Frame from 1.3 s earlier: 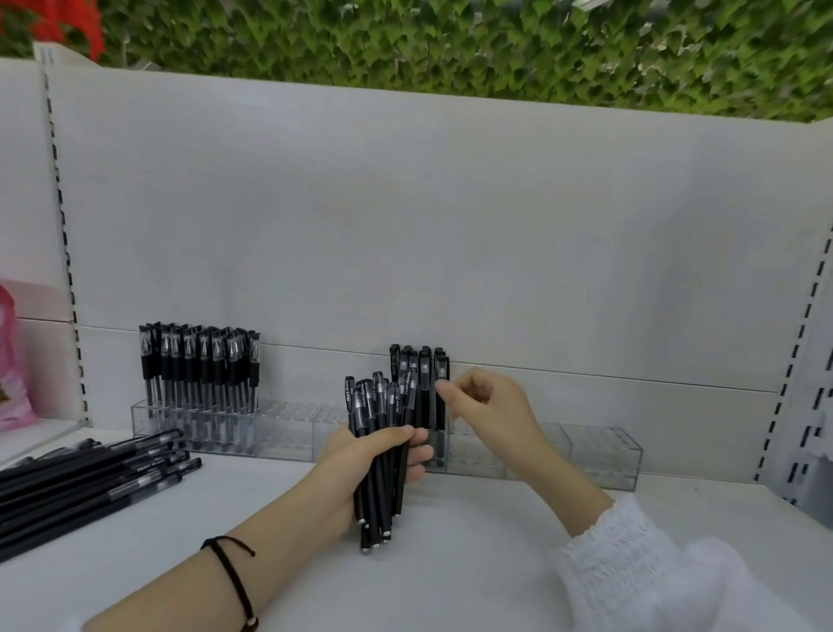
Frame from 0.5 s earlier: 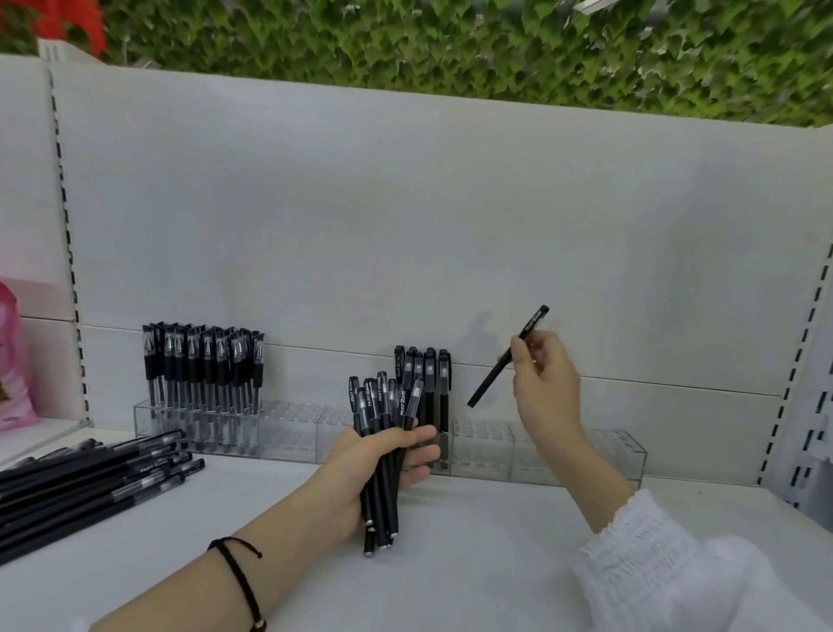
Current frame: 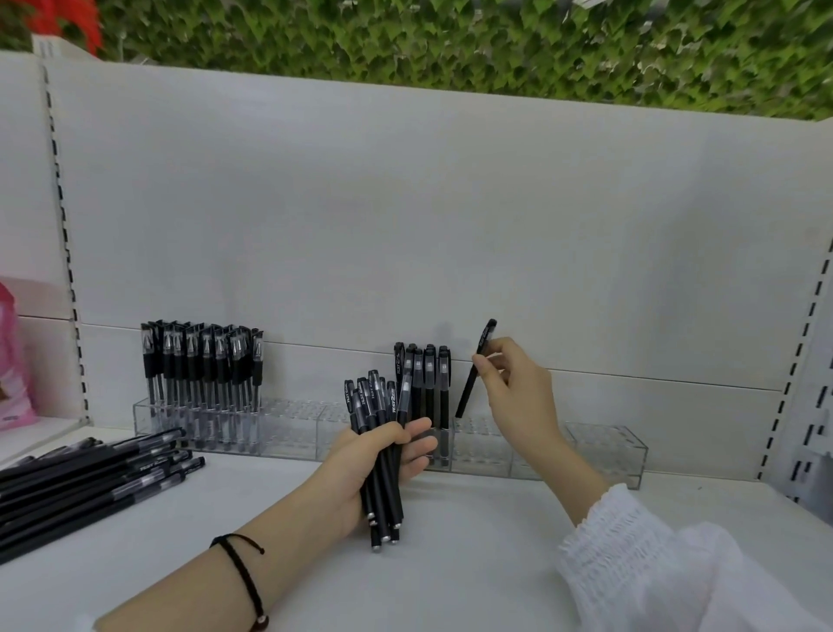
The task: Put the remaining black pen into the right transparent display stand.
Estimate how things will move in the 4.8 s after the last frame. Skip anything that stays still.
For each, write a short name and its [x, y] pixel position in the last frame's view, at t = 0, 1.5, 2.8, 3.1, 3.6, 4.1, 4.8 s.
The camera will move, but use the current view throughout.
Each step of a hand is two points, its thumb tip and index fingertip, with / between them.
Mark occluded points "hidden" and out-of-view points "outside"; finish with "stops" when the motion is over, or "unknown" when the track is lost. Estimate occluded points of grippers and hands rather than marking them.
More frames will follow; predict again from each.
bundle of black pens: [379, 459] [379, 457] [383, 466] [387, 472] [390, 469] [394, 473] [394, 483]
black pen: [475, 369] [459, 400] hidden hidden hidden hidden hidden
black pen: hidden hidden [496, 365] [476, 377] [463, 406] stops
black pen: hidden hidden hidden hidden hidden [426, 480] [484, 384]
left hand: [414, 438]/[426, 432] [414, 432]/[418, 431] [418, 425]/[424, 430] [417, 443]/[426, 434] [429, 432]/[436, 438] [435, 438]/[442, 439] [435, 461]/[441, 466]
right hand: [477, 351]/[479, 353] [480, 351]/[476, 355] [510, 333]/[514, 342] [484, 347]/[489, 351] [461, 377]/[469, 390] [417, 416]/[422, 426] [493, 344]/[493, 342]

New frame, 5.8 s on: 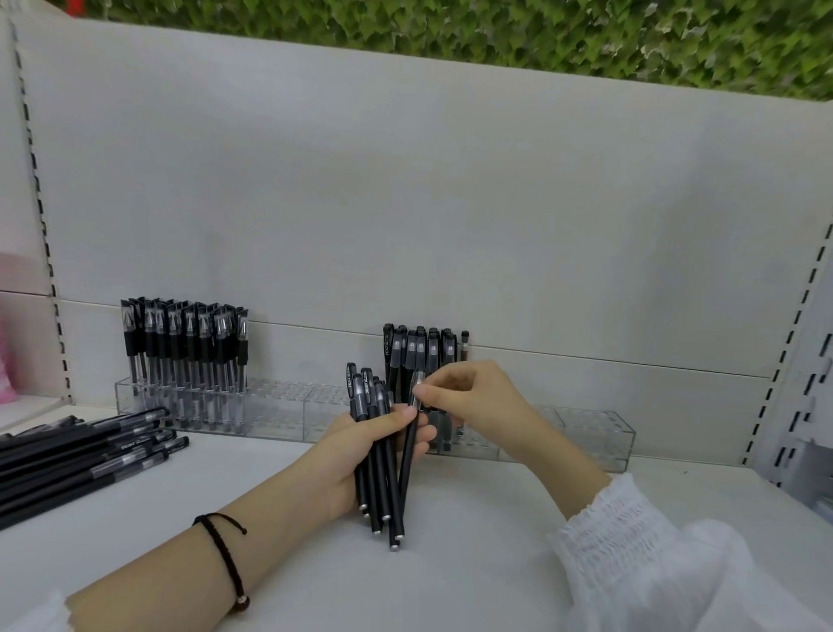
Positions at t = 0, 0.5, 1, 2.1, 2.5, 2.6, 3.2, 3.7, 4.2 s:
bundle of black pens: [375, 451] [381, 457] [385, 461] [377, 455] [380, 459] [382, 458] [382, 452] [408, 440] [407, 449]
black pen: [409, 453] [495, 346] [468, 384] hidden hidden hidden hidden hidden hidden
black pen: hidden hidden hidden [489, 354] [472, 384] [468, 390] hidden hidden hidden
black pen: hidden hidden hidden hidden hidden hidden [418, 448] [499, 357] [499, 354]
left hand: [419, 414]/[426, 419] [414, 414]/[421, 427] [420, 424]/[428, 431] [407, 397]/[413, 419] [409, 423]/[402, 432] [415, 419]/[414, 431] [423, 410]/[426, 411] [436, 391]/[448, 403] [436, 399]/[444, 412]
right hand: [415, 381]/[419, 394] [515, 313]/[518, 313] [468, 348]/[475, 354] [500, 305]/[504, 309] [470, 338]/[477, 342] [461, 346]/[470, 353] [413, 386]/[421, 398] [514, 327]/[516, 333] [512, 322]/[513, 325]

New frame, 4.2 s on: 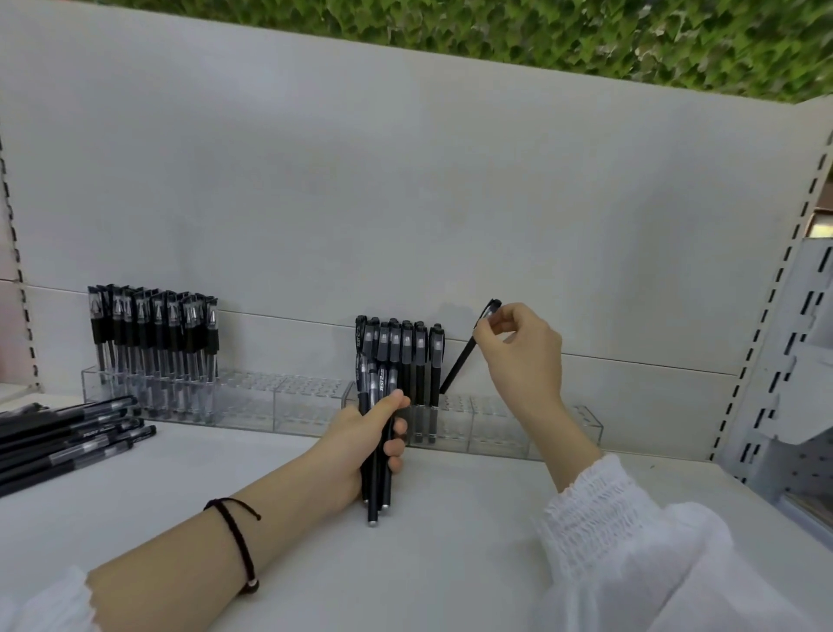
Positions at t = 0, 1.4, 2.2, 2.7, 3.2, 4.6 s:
bundle of black pens: [375, 440] [379, 444] [389, 445] [387, 444] [382, 448] [383, 458]
black pen: [470, 347] [448, 374] [448, 374] hidden hidden hidden
black pen: hidden hidden hidden [408, 423] [493, 346] hidden
left hand: [405, 391]/[414, 404] [410, 390]/[423, 402] [409, 403]/[407, 408] [422, 390]/[423, 406] [412, 390]/[419, 413] [412, 392]/[420, 421]
right hand: [483, 315]/[484, 318] [480, 330]/[481, 336] [474, 330]/[476, 332] [439, 341]/[445, 366] [516, 303]/[515, 309] [521, 311]/[523, 310]

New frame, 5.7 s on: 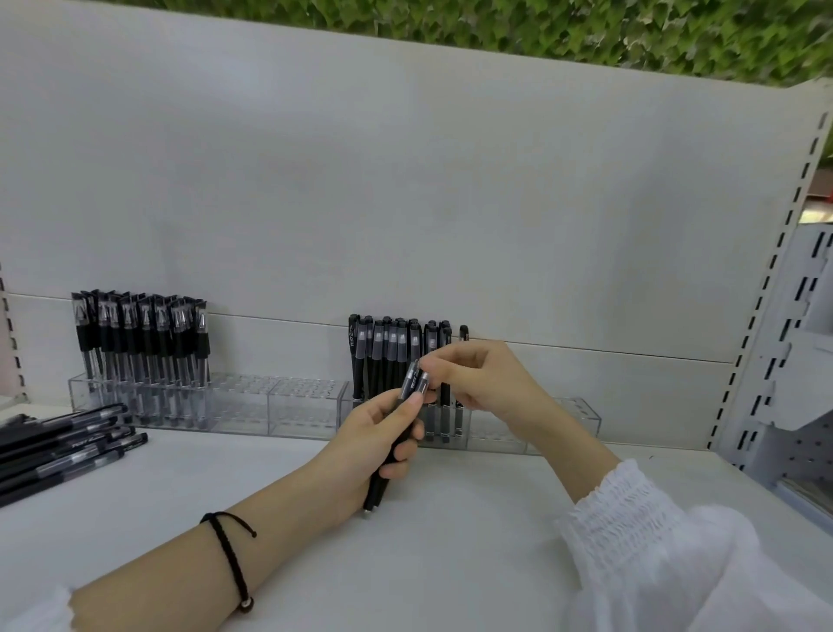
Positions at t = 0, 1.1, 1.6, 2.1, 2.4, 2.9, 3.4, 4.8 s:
black pen: [397, 438] [511, 333] [480, 361] [468, 362] [472, 361] [461, 379] hidden hidden
black pen: hidden [386, 446] [387, 446] [388, 447] [388, 446] [388, 445] [414, 399] [468, 372]
left hand: [422, 395]/[440, 396] [415, 399]/[433, 413] [416, 399]/[434, 415] [414, 400]/[432, 416] [413, 400]/[432, 416] [407, 405]/[416, 437] [413, 397]/[416, 408] [339, 421]/[326, 417]
right hand: [423, 359]/[419, 368] [544, 296]/[541, 295] [494, 327]/[505, 309] [487, 320]/[478, 311] [484, 314]/[483, 312] [497, 307]/[477, 299] [431, 339]/[430, 351] [468, 329]/[479, 338]

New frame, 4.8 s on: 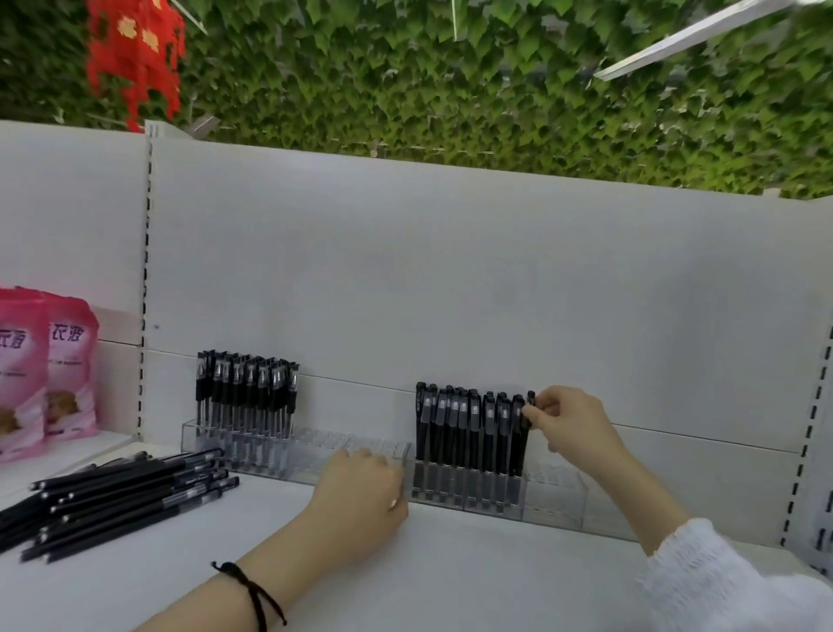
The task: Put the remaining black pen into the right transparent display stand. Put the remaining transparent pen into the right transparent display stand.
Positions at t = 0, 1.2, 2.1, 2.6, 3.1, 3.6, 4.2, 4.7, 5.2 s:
black pen: [523, 442] [507, 444] stops
black pen: hidden hidden [146, 486] [145, 457] [145, 457] [154, 453] hidden hidden hidden
black pen: hidden hidden hidden [170, 517] [166, 521] [161, 466] hidden hidden hidden
black pen: hidden hidden hidden hidden hidden hidden [182, 504] [172, 479] hidden
left hand: [406, 480]/[391, 475] [176, 425]/[171, 416] [187, 441]/[171, 462] [176, 410]/[176, 432] [183, 419]/[169, 440] [195, 429]/[191, 444] [179, 411]/[179, 428] [183, 422]/[184, 439] [174, 406]/[158, 422]
right hand: [524, 402]/[534, 411] [247, 452]/[270, 448] [194, 429]/[198, 420] [201, 511]/[206, 493] [206, 518]/[203, 505] [208, 447]/[206, 430] [211, 510]/[211, 494] [197, 476]/[196, 472] [190, 526]/[189, 507]

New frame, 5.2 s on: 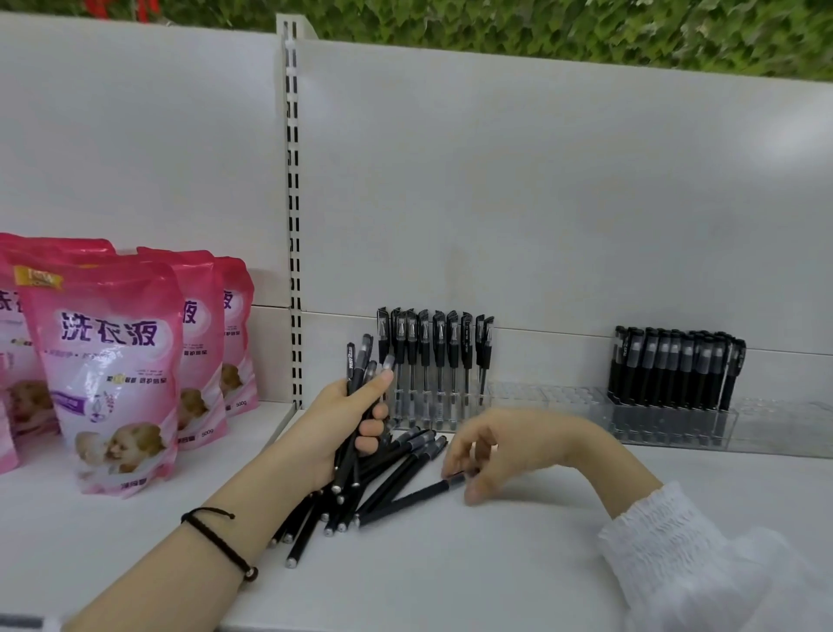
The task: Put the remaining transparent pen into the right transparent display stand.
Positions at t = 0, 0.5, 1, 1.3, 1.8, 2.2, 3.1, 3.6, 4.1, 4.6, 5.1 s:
handful of black pens: [357, 416] [371, 426] [349, 403] [351, 402] [365, 421] [358, 416] [361, 416] [370, 421] [371, 410] [333, 395] [334, 399]
black pen: [414, 498] [408, 424] hidden hidden hidden hidden hidden hidden hidden hidden hidden
black pen: hidden hidden hidden [455, 485] [410, 429] hidden hidden hidden hidden hidden hidden
black pen: hidden hidden hidden hidden hidden [402, 482] [483, 482] [415, 407] [389, 411] hidden hidden
black pen: hidden hidden hidden hidden [417, 479] [417, 479] [489, 474] [433, 396] [405, 382] hidden hidden
black pen: hidden hidden hidden hidden hidden hidden hidden hidden hidden [388, 479] [441, 472]
left hand: [397, 373]/[383, 392] [414, 389]/[425, 410] [366, 362]/[371, 379] [368, 362]/[371, 378] [400, 391]/[409, 398] [386, 369]/[380, 394] [402, 384]/[392, 395] [408, 391]/[421, 408] [412, 376]/[413, 392] [364, 353]/[349, 373] [372, 361]/[357, 380]
right hand: [461, 493]/[444, 474] [426, 392]/[422, 374] [397, 423]/[455, 445] [427, 446]/[456, 449] [414, 387]/[421, 394] [415, 419]/[453, 434] [441, 462]/[453, 453] [419, 374]/[418, 379] [398, 361]/[400, 378] [375, 445]/[425, 440] [419, 458]/[425, 435]

